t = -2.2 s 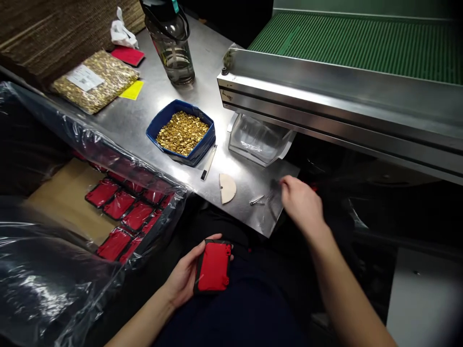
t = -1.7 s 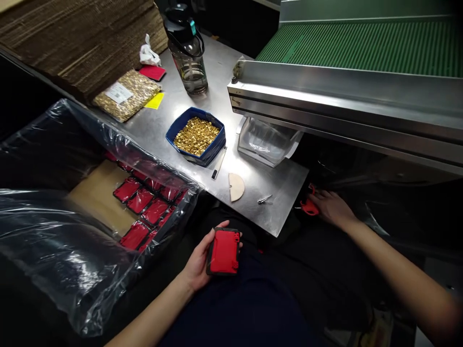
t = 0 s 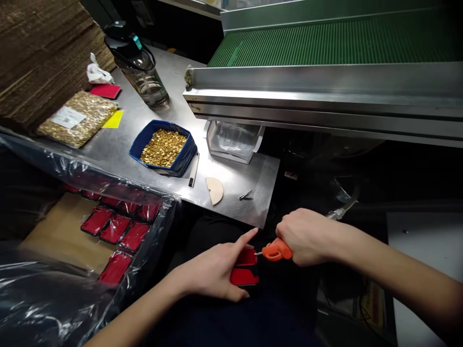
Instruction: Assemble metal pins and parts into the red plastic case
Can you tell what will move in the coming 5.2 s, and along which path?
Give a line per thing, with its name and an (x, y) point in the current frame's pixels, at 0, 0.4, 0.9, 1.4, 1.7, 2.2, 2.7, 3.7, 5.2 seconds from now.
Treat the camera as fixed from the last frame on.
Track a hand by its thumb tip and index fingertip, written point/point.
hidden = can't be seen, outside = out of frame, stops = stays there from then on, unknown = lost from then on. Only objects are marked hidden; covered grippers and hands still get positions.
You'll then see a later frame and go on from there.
red and black plastic case: (245, 268) (232, 252) (239, 238) (262, 219) (253, 203) (253, 203) (253, 203) (253, 203) (265, 222)
orange air blow gun: (279, 251) (286, 187) (291, 179) stops
small clear plastic bag: hidden hidden hidden hidden hidden hidden (267, 162) (217, 246) (266, 216)
left hand: (245, 297)/(256, 233) (228, 237)/(232, 225) (233, 221)/(238, 216) (237, 202)/(227, 219) (239, 155)/(237, 159) (234, 135)/(235, 137) (258, 171)/(247, 184) (214, 228)/(195, 232) (262, 219)/(259, 224)
right hand: (296, 244)/(298, 245) (293, 183)/(285, 179) (278, 205)/(282, 215) (270, 221)/(259, 245) (261, 215)/(255, 237) (266, 238)/(262, 252) (252, 181)/(259, 188) (258, 220)/(253, 233) (267, 223)/(264, 231)

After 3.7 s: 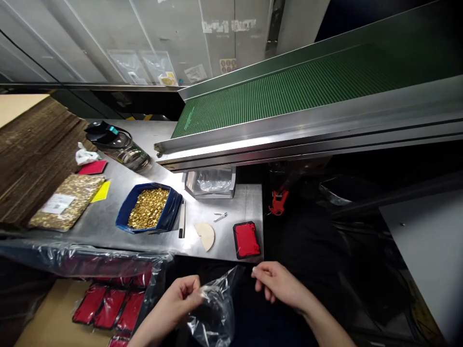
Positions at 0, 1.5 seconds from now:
red and black plastic case: (247, 240) (261, 262)
small clear plastic bag: (215, 308) (258, 255)
left hand: (207, 288)/(192, 297) (254, 262)/(254, 267)

